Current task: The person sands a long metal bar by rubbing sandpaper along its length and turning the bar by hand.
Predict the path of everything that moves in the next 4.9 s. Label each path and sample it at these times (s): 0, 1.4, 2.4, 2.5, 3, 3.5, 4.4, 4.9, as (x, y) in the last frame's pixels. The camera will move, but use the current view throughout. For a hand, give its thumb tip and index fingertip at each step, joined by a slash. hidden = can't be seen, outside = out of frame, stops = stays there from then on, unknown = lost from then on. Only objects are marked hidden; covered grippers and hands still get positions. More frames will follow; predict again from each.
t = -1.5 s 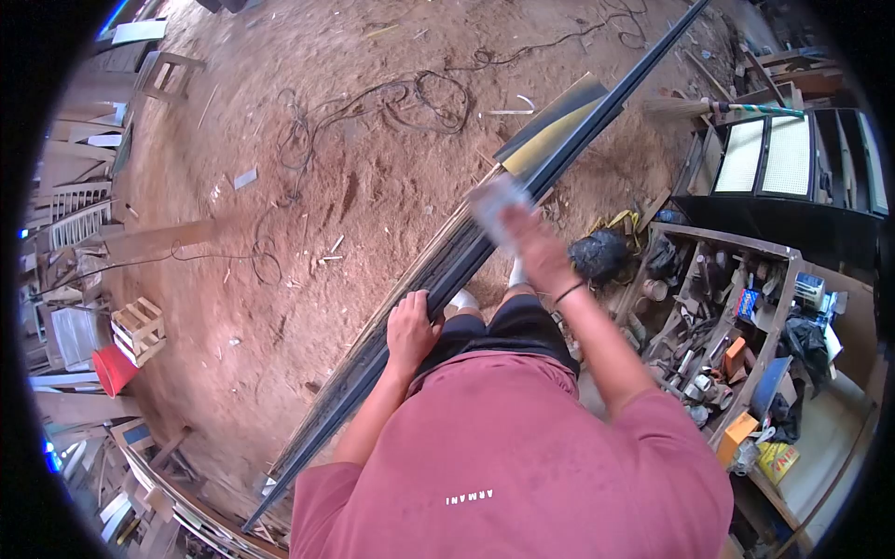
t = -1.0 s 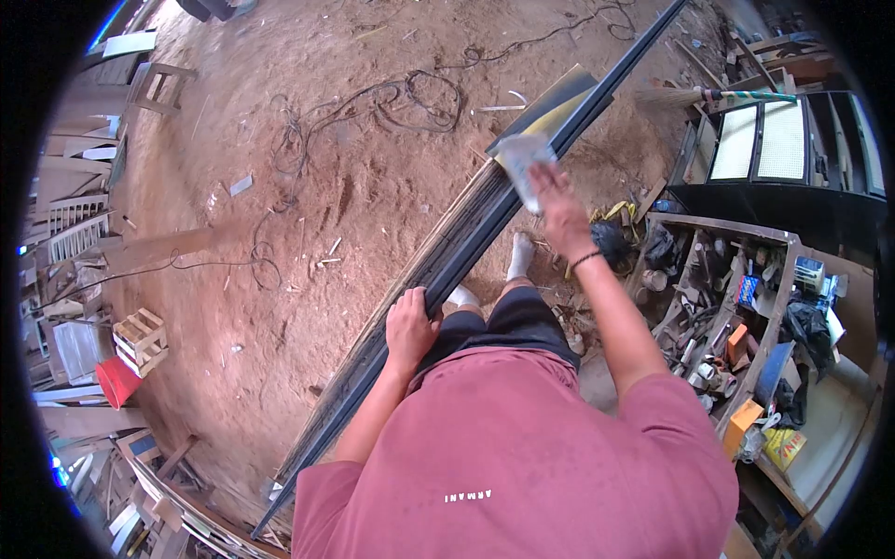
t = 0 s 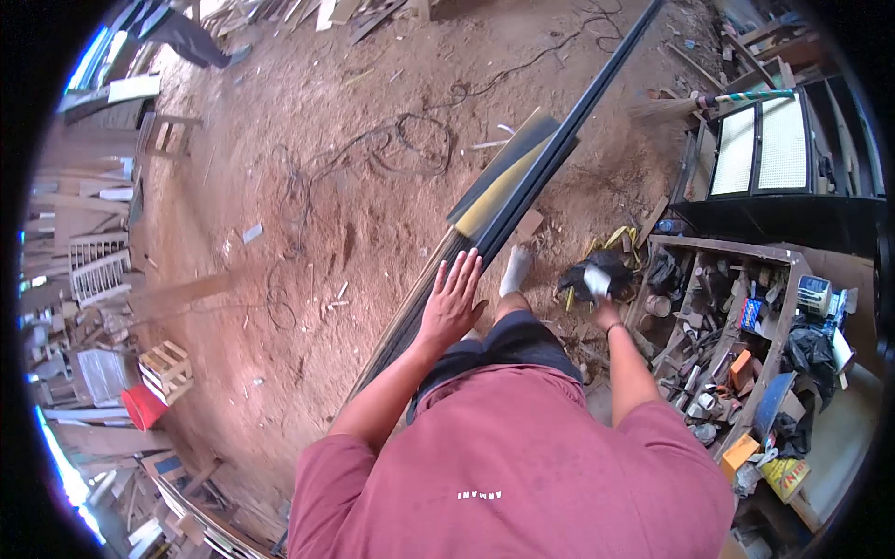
sheet of sandpaper: (597, 282) (628, 282) (697, 202) (700, 192) (712, 114) (711, 96) (710, 108) (699, 175)
long dark metal bar: (436, 307) (436, 307) (553, 98) (562, 95) (604, 81) (622, 62) (597, 94) (548, 121)
left hand: (488, 303)/(477, 258) (552, 211)/(528, 163) (650, 34)/(628, 24) (651, 21)/(634, 21) outside outside outside/(648, 2) (629, 36)/(621, 35)
right hand: (591, 306)/(592, 288) (628, 303)/(627, 293) (699, 216)/(695, 213) (704, 205)/(700, 201) (718, 126)/(715, 125) (718, 105)/(714, 105) (720, 125)/(713, 120) (704, 192)/(699, 184)

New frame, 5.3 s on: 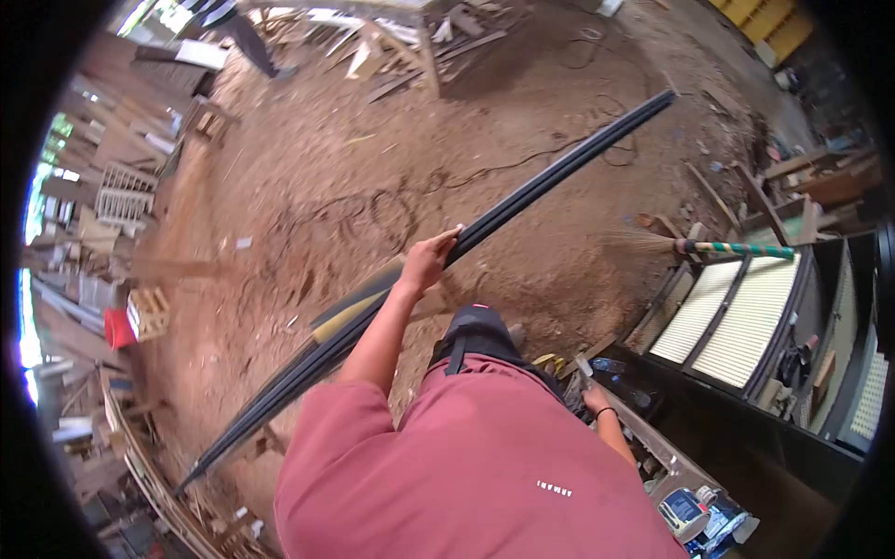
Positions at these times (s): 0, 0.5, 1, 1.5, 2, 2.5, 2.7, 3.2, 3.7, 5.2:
sheet of sandpaper: (583, 368) (528, 365) (357, 328) (281, 382) (265, 403) (269, 397) (235, 425) (234, 426) (244, 411) (363, 297)
long dark metal bar: (329, 352) (339, 366) (339, 366) (339, 366) (339, 366) (351, 384) (354, 376) (350, 362) (357, 358) (333, 370)
left hand: (455, 242)/(458, 229) (375, 355)/(351, 320) (313, 406)/(285, 382) (281, 423)/(250, 407) (262, 435)/(235, 420) (240, 441)/(231, 429) (239, 440)/(233, 430) (241, 438)/(232, 431) (240, 439)/(233, 431) (266, 415)/(259, 405)
right hand: (583, 391)/(584, 379) (525, 386)/(523, 384) (375, 369)/(361, 339) (304, 401)/(279, 382) (282, 423)/(261, 407) (279, 416)/(262, 396) (248, 443)/(233, 428) (250, 439)/(237, 423) (253, 431)/(238, 420) (368, 329)/(354, 301)

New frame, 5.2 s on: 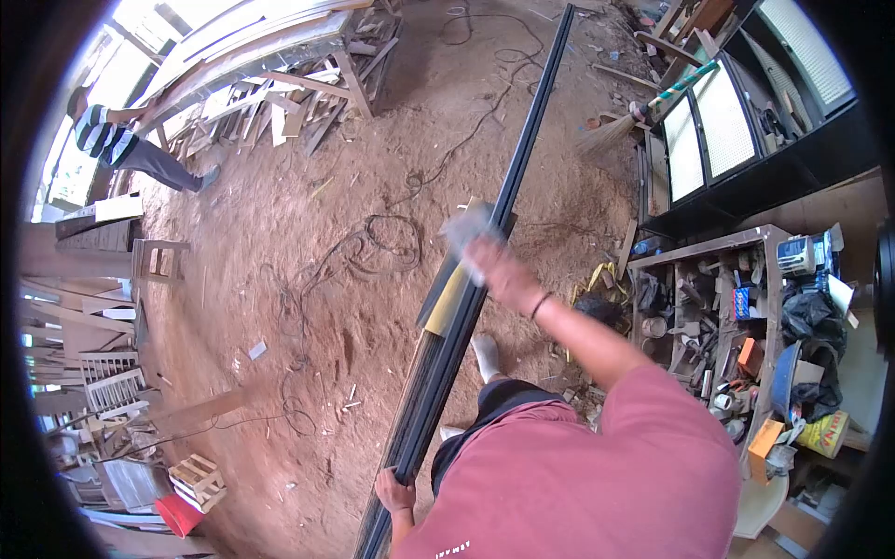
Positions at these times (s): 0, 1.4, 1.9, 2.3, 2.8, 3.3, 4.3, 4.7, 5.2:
sheet of sandpaper: (473, 238) (539, 240) (451, 305) (406, 423) (407, 432) (401, 446) (366, 548) outside outside
long dark metal bar: (427, 405) (429, 408) (429, 408) (429, 408) (429, 408) (429, 408) (432, 422) stops
left hand: (410, 474)/(395, 469) (501, 309)/(484, 267) (454, 425)/(434, 393) (422, 494)/(403, 474) (405, 525)/(385, 510) (400, 540)/(366, 536) outside stops
right hand: (492, 269)/(467, 246) (550, 283)/(542, 246) (470, 337)/(447, 313) (426, 442)/(401, 429) (428, 450)/(401, 437) (426, 460)/(397, 450) (385, 553)/(364, 549) outside outside

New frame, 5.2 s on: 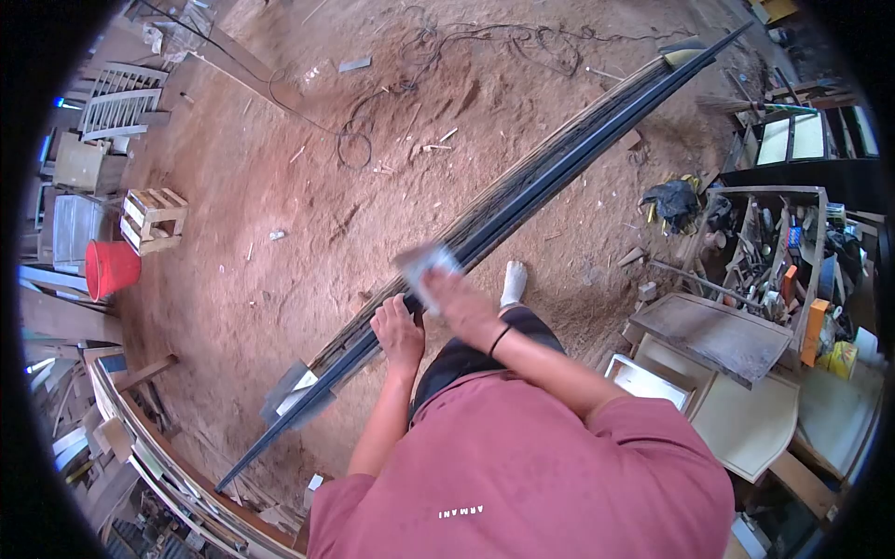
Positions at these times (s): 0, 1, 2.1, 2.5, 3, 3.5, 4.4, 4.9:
sheet of sandpaper: (429, 274) (624, 103) (599, 128) (453, 247) (400, 284) (345, 351) (316, 379) (365, 332)
long dark metal bar: (548, 184) (557, 175) (516, 207) (516, 207) (516, 207) (357, 364) (341, 363) (372, 348)
left hand: (418, 309)/(401, 297) (452, 270)/(444, 256) (537, 224)/(529, 187) (403, 363)/(372, 340) (325, 403)/(282, 398) (313, 402)/(293, 400) stops
right hand: (450, 303)/(430, 275) (634, 136)/(623, 105) (608, 165)/(596, 129) (478, 278)/(452, 248) (433, 306)/(396, 287) (375, 365)/(346, 348) (333, 400)/(314, 380) (374, 358)/(361, 333)

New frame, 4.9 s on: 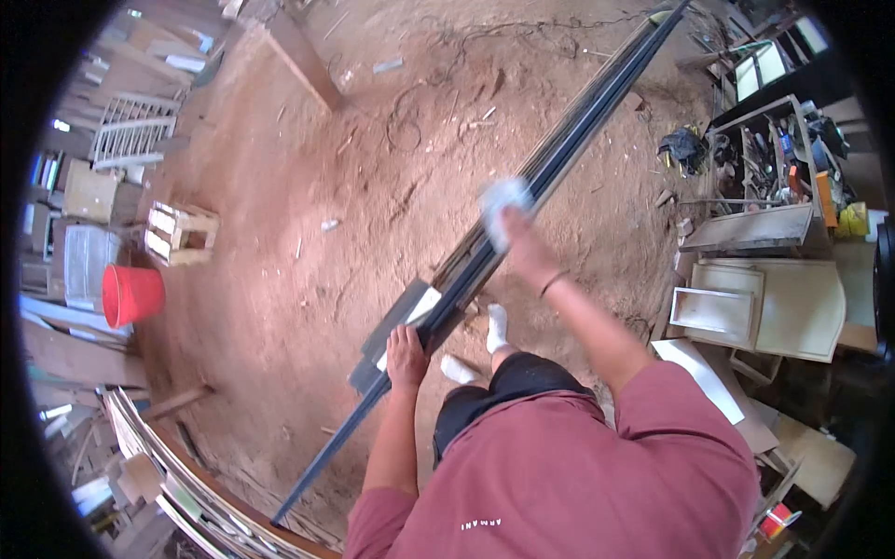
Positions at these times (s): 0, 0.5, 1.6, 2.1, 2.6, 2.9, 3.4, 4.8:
sheet of sandpaper: (506, 211) (537, 166) (519, 191) (525, 183) (561, 164) (621, 185) (547, 181) (400, 332)
long dark metal bar: (562, 157) (590, 122) (556, 156) (558, 153) (569, 151) (569, 151) (569, 151) (371, 349)
left hand: (431, 337)/(413, 331) (433, 339)/(414, 333) (420, 341)/(414, 332) (420, 342)/(414, 332) (459, 339)/(447, 304) (509, 273)/(498, 229) (494, 286)/(488, 248) (327, 462)/(319, 455)
right hand: (514, 242)/(503, 211) (542, 198)/(534, 166) (528, 227)/(517, 193) (526, 225)/(518, 192) (572, 199)/(564, 167) (619, 225)/(621, 191) (560, 221)/(550, 186) (409, 363)/(396, 337)

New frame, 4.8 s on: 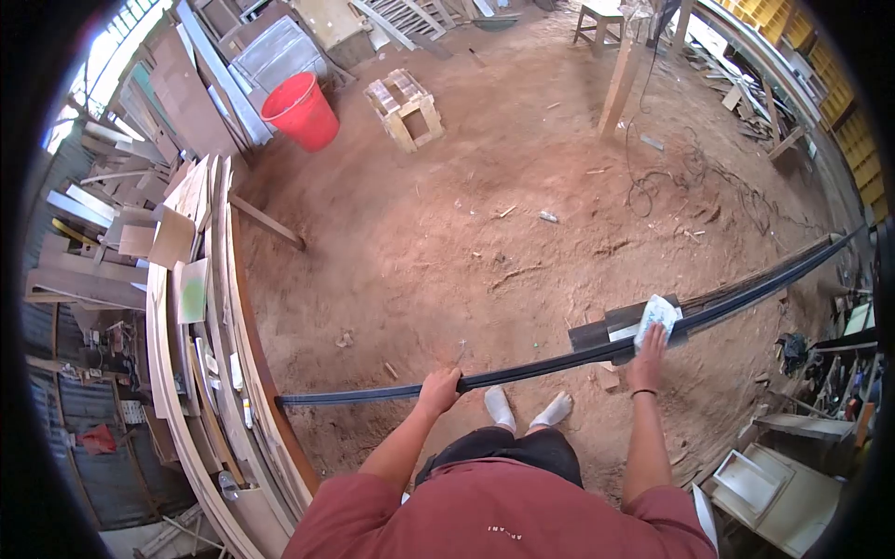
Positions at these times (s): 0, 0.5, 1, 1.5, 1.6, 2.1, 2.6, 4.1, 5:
sheet of sandpaper: (657, 320) (659, 325) (651, 331) (667, 321) (733, 306) (736, 298) (736, 297) (499, 375) (588, 340)
long dark metal bar: (766, 286) (762, 284) (755, 298) (760, 290) (760, 290) (760, 290) (760, 290) (760, 290) (730, 305)
left hand: (458, 391)/(457, 379) (457, 390)/(458, 378) (456, 392)/(457, 378) (542, 392)/(534, 356) (574, 387)/(569, 344) (605, 375)/(605, 332) (650, 369)/(656, 328) (455, 404)/(453, 369) (401, 395)/(397, 386)
right hand: (637, 350)/(654, 322) (646, 351)/(656, 327) (639, 359)/(647, 332) (659, 348)/(662, 322) (722, 329)/(727, 303) (727, 323)/(732, 296) (727, 319)/(733, 295) (500, 404)/(496, 376) (583, 366)/(585, 338)

